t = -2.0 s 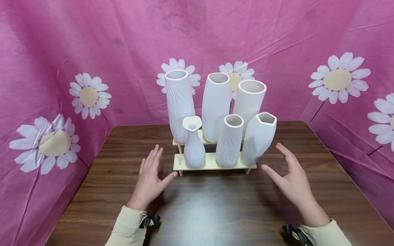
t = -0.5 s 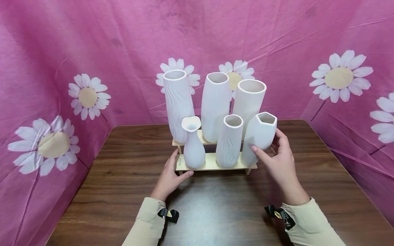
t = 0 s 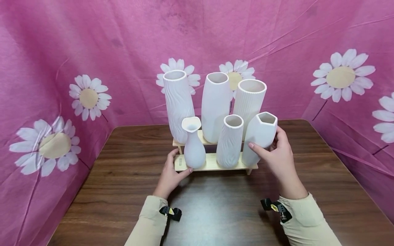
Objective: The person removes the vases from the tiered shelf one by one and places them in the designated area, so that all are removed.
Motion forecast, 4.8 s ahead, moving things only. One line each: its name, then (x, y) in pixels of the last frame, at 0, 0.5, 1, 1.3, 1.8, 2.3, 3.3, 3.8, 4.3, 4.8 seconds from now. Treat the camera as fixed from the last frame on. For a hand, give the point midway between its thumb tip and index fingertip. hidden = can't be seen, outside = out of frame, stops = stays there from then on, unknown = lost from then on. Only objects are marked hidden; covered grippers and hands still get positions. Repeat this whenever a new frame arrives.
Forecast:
white faceted vase with pentagonal mouth: (259, 139) (260, 139) (260, 138) (260, 138) (264, 138) (267, 136) (270, 136) (274, 135) (277, 135) (280, 134)
right hand: (266, 134) (266, 135) (265, 135) (265, 135) (269, 135) (272, 134) (275, 133) (280, 132) (283, 131) (286, 130)

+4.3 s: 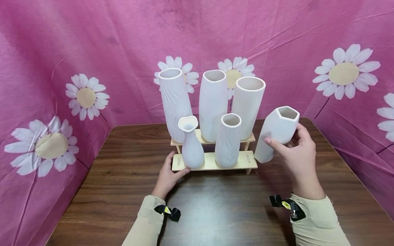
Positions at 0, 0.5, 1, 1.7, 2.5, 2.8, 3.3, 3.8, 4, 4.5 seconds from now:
white faceted vase with pentagonal mouth: (277, 134) (280, 133) (284, 132) (288, 132) (292, 133) (294, 133) (303, 133) (307, 131) (308, 131) (314, 130)
right hand: (283, 130) (286, 129) (290, 129) (295, 128) (299, 129) (302, 128) (310, 128) (316, 126) (317, 126) (322, 125)

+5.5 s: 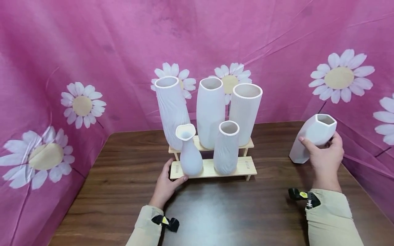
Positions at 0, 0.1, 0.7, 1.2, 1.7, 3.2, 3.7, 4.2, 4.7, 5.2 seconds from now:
right hand: (321, 133) (321, 133) (322, 133) (320, 130) (320, 132) (337, 126) (321, 128) (307, 130) (294, 134) (284, 136)

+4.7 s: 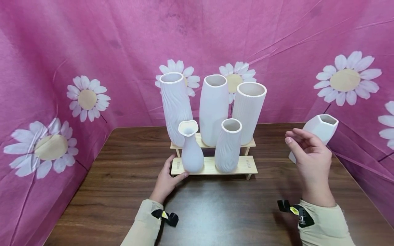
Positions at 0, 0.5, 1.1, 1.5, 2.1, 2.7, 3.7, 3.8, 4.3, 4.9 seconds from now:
short white tapered vase with wavy texture: (228, 146) (228, 146) (228, 146) (228, 146) (228, 146) (228, 146) (228, 146) (228, 146) (229, 147) (244, 150)
right hand: (297, 134) (287, 137) (274, 140) (267, 142) (256, 146) (247, 149) (230, 154) (230, 155) (232, 155) (245, 160)

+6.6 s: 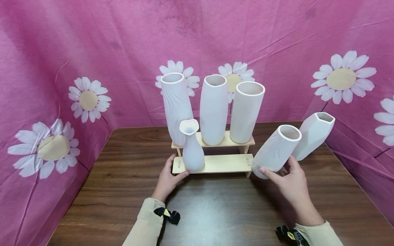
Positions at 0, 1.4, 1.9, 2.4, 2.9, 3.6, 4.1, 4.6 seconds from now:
short white tapered vase with wavy texture: (276, 152) (301, 154) (313, 154) (322, 156) (326, 157) stops
right hand: (274, 161) (300, 161) (312, 162) (319, 164) (323, 165) (326, 163) (326, 163) (324, 168)

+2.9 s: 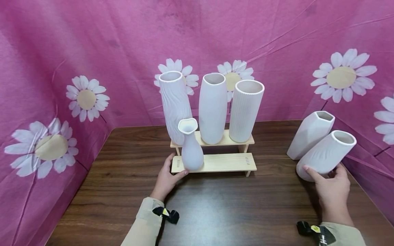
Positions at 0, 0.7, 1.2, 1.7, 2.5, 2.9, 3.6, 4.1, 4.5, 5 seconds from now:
right hand: (323, 164) (326, 162) (326, 162) (323, 168) (332, 176) (322, 176) (294, 170) (273, 163) (259, 160) (247, 158)

